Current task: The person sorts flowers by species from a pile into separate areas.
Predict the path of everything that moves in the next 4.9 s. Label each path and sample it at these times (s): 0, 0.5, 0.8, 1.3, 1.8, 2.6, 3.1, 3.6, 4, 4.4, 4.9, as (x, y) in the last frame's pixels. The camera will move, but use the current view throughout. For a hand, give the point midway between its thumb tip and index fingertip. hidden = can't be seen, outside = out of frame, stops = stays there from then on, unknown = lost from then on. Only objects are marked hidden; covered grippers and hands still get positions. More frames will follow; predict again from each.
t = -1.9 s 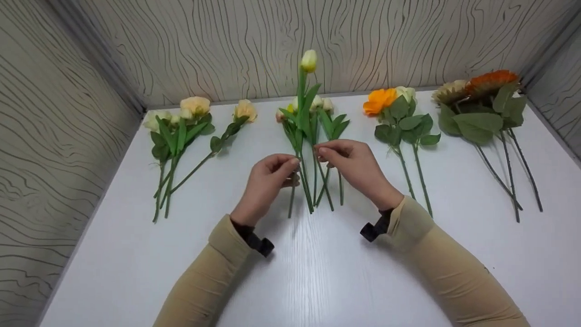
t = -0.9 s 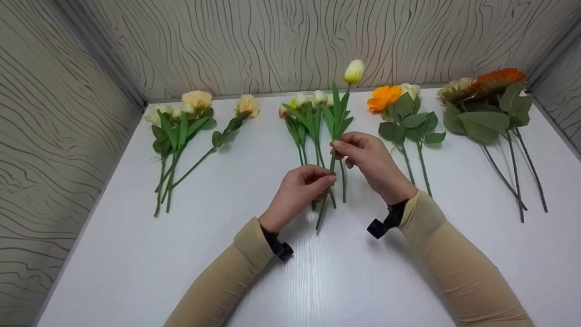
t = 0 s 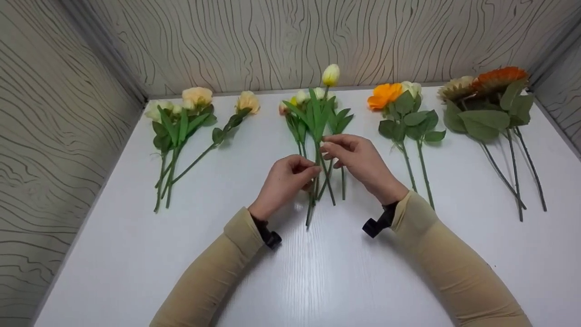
yellow tulip: (318, 136) (276, 133) (291, 139) stops
small peach rose: (219, 142) (219, 142) (219, 142) (219, 142) (219, 142) (219, 142) (220, 143) (241, 122) (319, 104) (359, 109) (353, 115)
left hand: (325, 177) (291, 160) (302, 166) (303, 168) (270, 166) (197, 174) (203, 175) (234, 166) (310, 165) (347, 171) (352, 179)
right hand: (330, 150) (330, 152) (330, 152) (330, 153) (322, 169) (270, 195) (281, 193) (310, 175) (342, 148) (353, 143) (354, 143)

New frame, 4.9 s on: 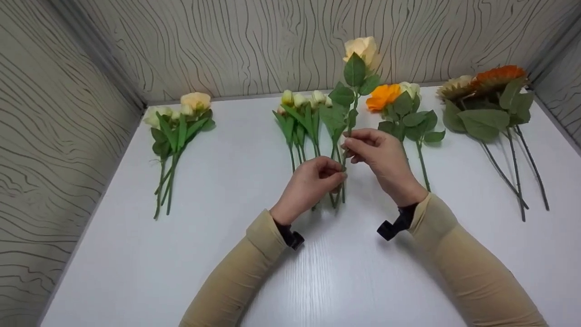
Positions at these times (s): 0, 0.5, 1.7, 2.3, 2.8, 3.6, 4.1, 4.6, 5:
small peach rose: (351, 118) (395, 119) (411, 141) stops
white tulip: (177, 152) (177, 152) (177, 152) (177, 152) (177, 152) (176, 154) (192, 134) (326, 122) (341, 125)
left hand: (351, 182) (379, 203) (383, 219) (314, 183) (184, 180) (174, 194) (200, 179) (322, 178) (341, 183)
right hand: (354, 146) (400, 141) (417, 157) (395, 145) (304, 189) (272, 210) (296, 187) (337, 148) (346, 146)

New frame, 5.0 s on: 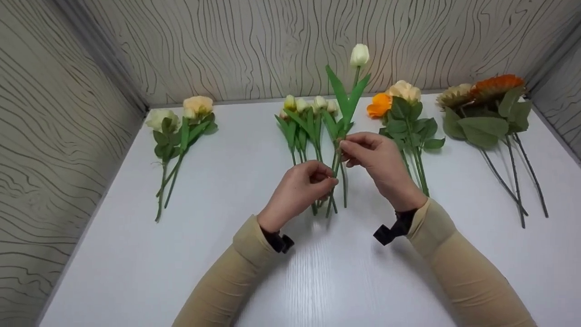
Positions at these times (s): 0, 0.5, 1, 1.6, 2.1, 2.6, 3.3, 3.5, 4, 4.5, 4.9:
white tulip: (344, 131) (341, 135) (324, 146) stops
white tulip: (182, 152) (182, 152) (182, 152) (182, 152) (182, 152) (182, 152) (180, 155) (182, 150) (282, 123) (347, 131) (342, 135)
left hand: (343, 188) (323, 174) (316, 171) (317, 173) (290, 175) (191, 177) (179, 191) (181, 186) (279, 170) (339, 180) (345, 186)
right hand: (349, 151) (346, 149) (332, 154) (336, 153) (342, 150) (296, 187) (271, 208) (285, 199) (328, 160) (346, 150) (347, 149)

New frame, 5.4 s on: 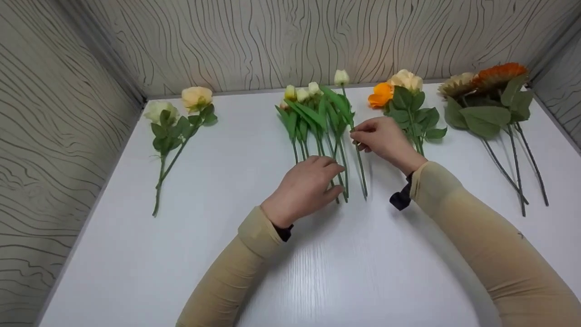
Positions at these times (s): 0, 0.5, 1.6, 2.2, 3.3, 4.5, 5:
large peach rose: (187, 139) (187, 139) (187, 139) (187, 139) (195, 129) (361, 117) (364, 112)
left hand: (349, 187) (348, 192) (334, 185) (188, 167) (200, 173) (351, 178) (361, 184)
right hand: (358, 142) (350, 143) (358, 136) (297, 181) (287, 187) (357, 144) (366, 137)

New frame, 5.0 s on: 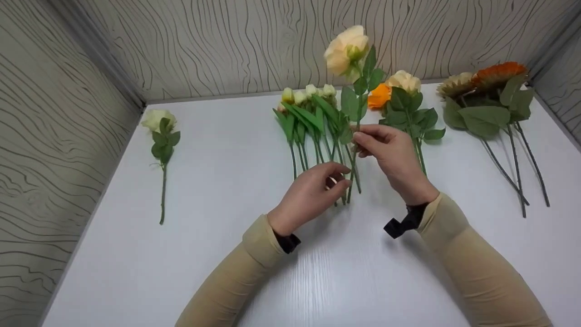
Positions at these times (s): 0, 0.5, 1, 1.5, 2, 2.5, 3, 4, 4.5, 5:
large peach rose: (358, 116) (438, 111) (432, 141) (429, 141) (431, 141) stops
white rose: (164, 163) (164, 163) (164, 163) (164, 163) (164, 163) (164, 163) (164, 163) (191, 140) (331, 99) (347, 108)
left hand: (358, 187) (385, 212) (386, 221) (385, 222) (382, 220) (266, 171) (170, 202) (207, 185) (327, 170) (345, 176)
right hand: (363, 140) (443, 132) (434, 151) (434, 151) (438, 147) (380, 145) (285, 189) (299, 178) (339, 142) (348, 143)

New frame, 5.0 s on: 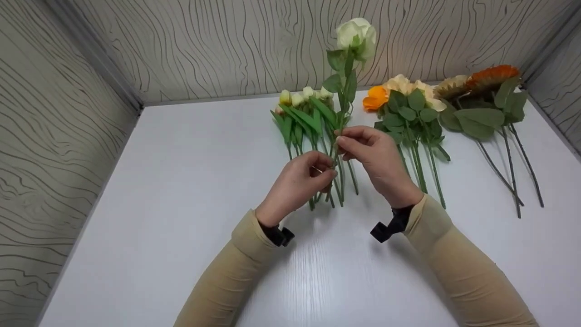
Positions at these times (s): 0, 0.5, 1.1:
white rose: (344, 111) (379, 108) (424, 138)
left hand: (342, 178) (372, 194) (391, 226)
right hand: (345, 145) (384, 139) (428, 159)

